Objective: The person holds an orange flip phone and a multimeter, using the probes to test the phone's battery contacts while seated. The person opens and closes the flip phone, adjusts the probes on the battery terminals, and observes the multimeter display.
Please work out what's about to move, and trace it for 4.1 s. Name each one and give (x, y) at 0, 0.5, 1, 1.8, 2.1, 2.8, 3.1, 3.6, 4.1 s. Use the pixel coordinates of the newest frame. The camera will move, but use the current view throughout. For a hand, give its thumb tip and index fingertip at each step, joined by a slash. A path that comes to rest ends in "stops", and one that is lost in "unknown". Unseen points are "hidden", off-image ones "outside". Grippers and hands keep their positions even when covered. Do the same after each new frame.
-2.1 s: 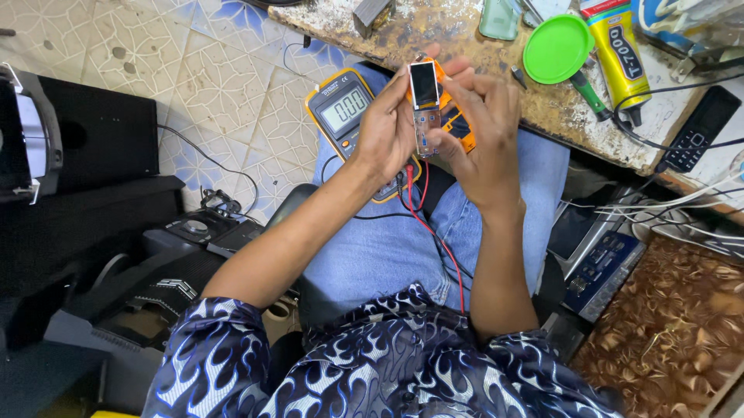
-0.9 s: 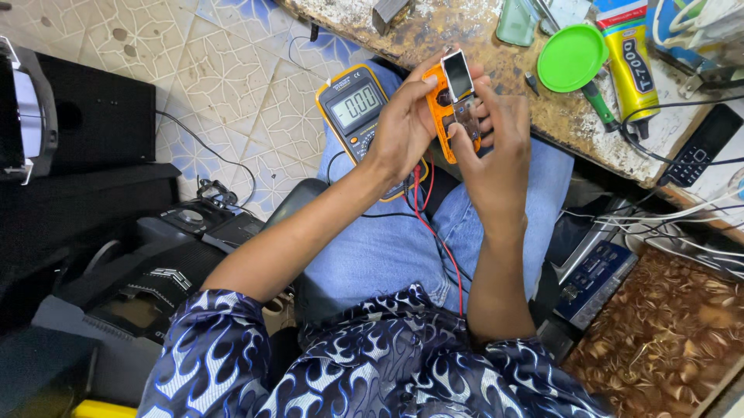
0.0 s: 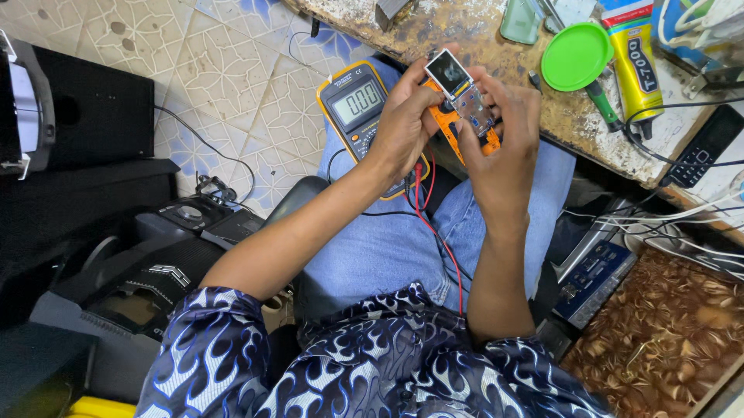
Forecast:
orange phone housing: (455, 121) (454, 121) (457, 125) (458, 129) (458, 129) (458, 136) stops
left hand: (446, 93)/(456, 49) (443, 100)/(458, 51) (449, 96)/(465, 53) (454, 108)/(474, 54) (450, 103)/(472, 52) (450, 117)/(478, 60) (450, 115)/(483, 67) (450, 118)/(480, 65) (461, 116)/(482, 59)
right hand: (467, 122)/(479, 74) (470, 104)/(471, 75) (477, 113)/(494, 71) (461, 113)/(473, 90) (456, 115)/(468, 97) (459, 118)/(475, 88) (470, 112)/(476, 93) (470, 113)/(470, 105) (465, 110)/(482, 103)

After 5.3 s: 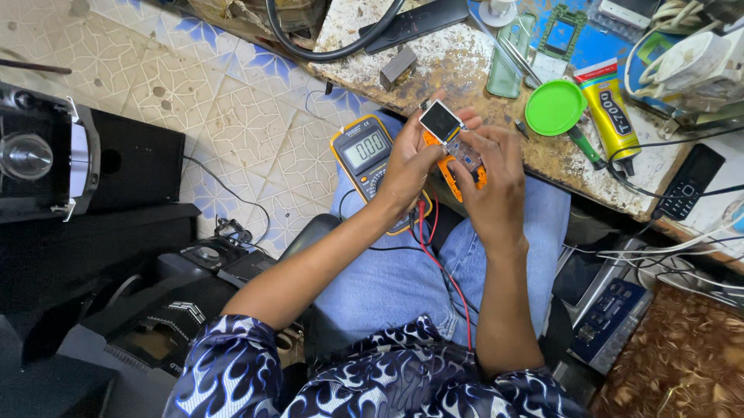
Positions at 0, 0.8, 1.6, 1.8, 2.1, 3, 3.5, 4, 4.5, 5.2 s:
orange phone housing: (453, 164) (448, 155) (441, 147) (441, 148) (442, 151) (449, 177) (453, 170) (455, 173) (446, 188) (441, 176)
phone circuit board with screen: (455, 138) (455, 142) (451, 151) (451, 153) (450, 152) (455, 186) (454, 188) (457, 193) (457, 193) (448, 182)
left hand: (448, 157)/(446, 91) (434, 152)/(436, 88) (432, 149)/(429, 85) (429, 149)/(429, 85) (430, 148)/(429, 85) (450, 173)/(473, 117) (449, 176)/(479, 121) (452, 179)/(484, 125) (457, 167)/(483, 116) (442, 148)/(457, 112)
right hand: (450, 161)/(462, 133) (439, 166)/(468, 119) (440, 176)/(461, 135) (440, 179)/(462, 138) (435, 179)/(459, 135) (467, 155)/(468, 149) (465, 159)/(471, 152) (468, 163)/(475, 156) (465, 155)/(470, 149) (456, 165)/(465, 151)

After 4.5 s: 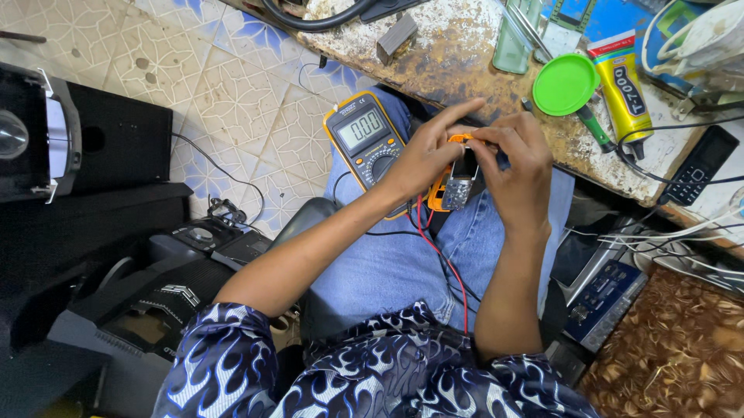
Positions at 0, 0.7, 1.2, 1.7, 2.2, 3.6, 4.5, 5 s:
orange phone housing: (449, 172) (444, 159) (450, 161) (449, 164) (455, 153) (456, 163) (451, 167) (449, 164)
phone circuit board with screen: (460, 178) (451, 166) (458, 169) (457, 173) (458, 169) (458, 174) stops
left hand: (460, 150)/(491, 94) (445, 129)/(462, 89) (454, 135)/(474, 89) (459, 143)/(483, 91) stops
right hand: (470, 137)/(476, 131) (460, 148)/(470, 133) (473, 137)/(481, 134) (472, 134)/(473, 129) (475, 135)/(483, 128) (478, 148)/(479, 150) (476, 144)/(477, 147) (473, 145)/(475, 141)

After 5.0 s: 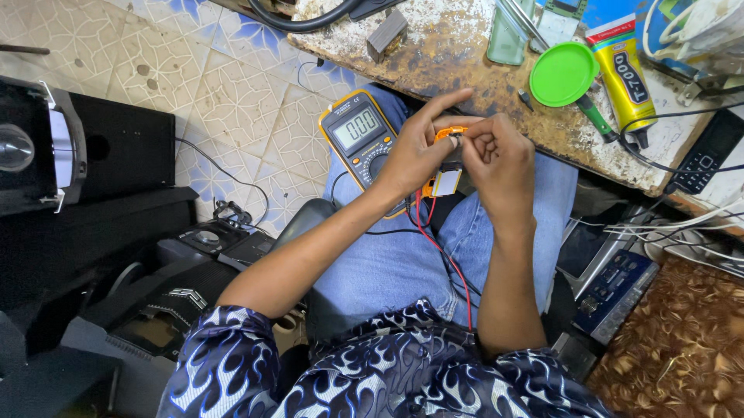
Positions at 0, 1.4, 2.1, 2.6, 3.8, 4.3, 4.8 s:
orange phone housing: (444, 160) (450, 140) (444, 144) (436, 127) (430, 124) stops
phone circuit board with screen: (449, 170) (456, 163) (453, 165) (445, 127) (434, 126) (432, 123) (435, 130)
left hand: (456, 141)/(477, 84) (460, 131)/(465, 79) (456, 138)/(435, 70) (420, 103)/(419, 63) (407, 108)/(409, 75) (404, 107)/(405, 74) (410, 110)/(409, 78)
right hand: (468, 140)/(469, 136) (470, 132)/(477, 129) (462, 140)/(476, 135) (436, 145)/(457, 120) (452, 138)/(454, 110) (440, 148)/(455, 126) (450, 152)/(461, 132)

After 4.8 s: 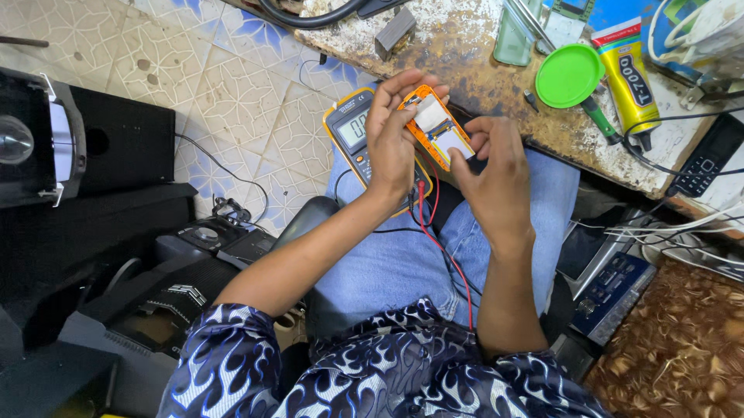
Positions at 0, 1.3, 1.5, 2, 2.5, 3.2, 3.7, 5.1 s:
orange phone housing: (436, 127) (434, 127) (435, 128) (443, 134) (447, 123) (446, 120) (462, 112) (478, 105)
phone circuit board with screen: (442, 129) (445, 130) (447, 130) (447, 137) (449, 124) (442, 128) (464, 116) (490, 106)
left hand: (417, 109)/(417, 77) (420, 112)/(421, 79) (422, 114)/(424, 79) (420, 112)/(428, 81) (452, 107)/(431, 58) (462, 127)/(455, 59) (471, 125)/(475, 96) (470, 117)/(473, 108)
right hand: (456, 152)/(468, 132) (450, 154)/(466, 135) (453, 151)/(464, 130) (471, 138)/(466, 123) (465, 130)/(476, 118) (461, 136)/(455, 133) (487, 120)/(489, 97) (493, 121)/(473, 113)

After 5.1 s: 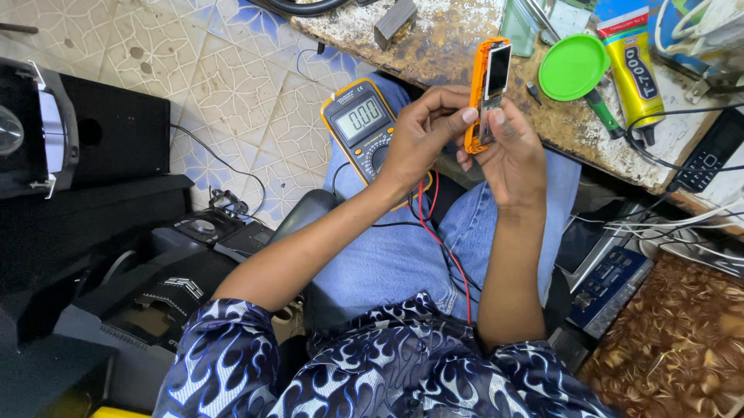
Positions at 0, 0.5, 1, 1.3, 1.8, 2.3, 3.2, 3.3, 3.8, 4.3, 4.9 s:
orange phone housing: (481, 96) (461, 77) (471, 87) (473, 79) (467, 77) (463, 75) (464, 79) (452, 81) (448, 84) (443, 81) (432, 75)
phone circuit board with screen: (494, 98) (468, 76) (477, 104) (478, 98) (472, 99) (469, 98) (465, 100) (471, 85) (466, 95) (464, 94) (455, 90)
left hand: (473, 110)/(476, 99) (463, 107)/(460, 99) (460, 100)/(444, 74) (455, 97)/(454, 101) (452, 90)/(453, 82) (448, 89)/(449, 79) (451, 95)/(455, 83) (463, 107)/(449, 74) (459, 100)/(472, 64) (455, 96)/(474, 57) (440, 88)/(464, 52)
right hand: (497, 113)/(476, 105) (468, 126)/(476, 88) (477, 117)/(471, 96) (478, 117)/(466, 103) (464, 124)/(468, 104) (468, 122)/(467, 105) (499, 114)/(470, 104) (481, 116)/(457, 103) (463, 133)/(463, 98) (470, 134)/(469, 107) (462, 133)/(457, 105)

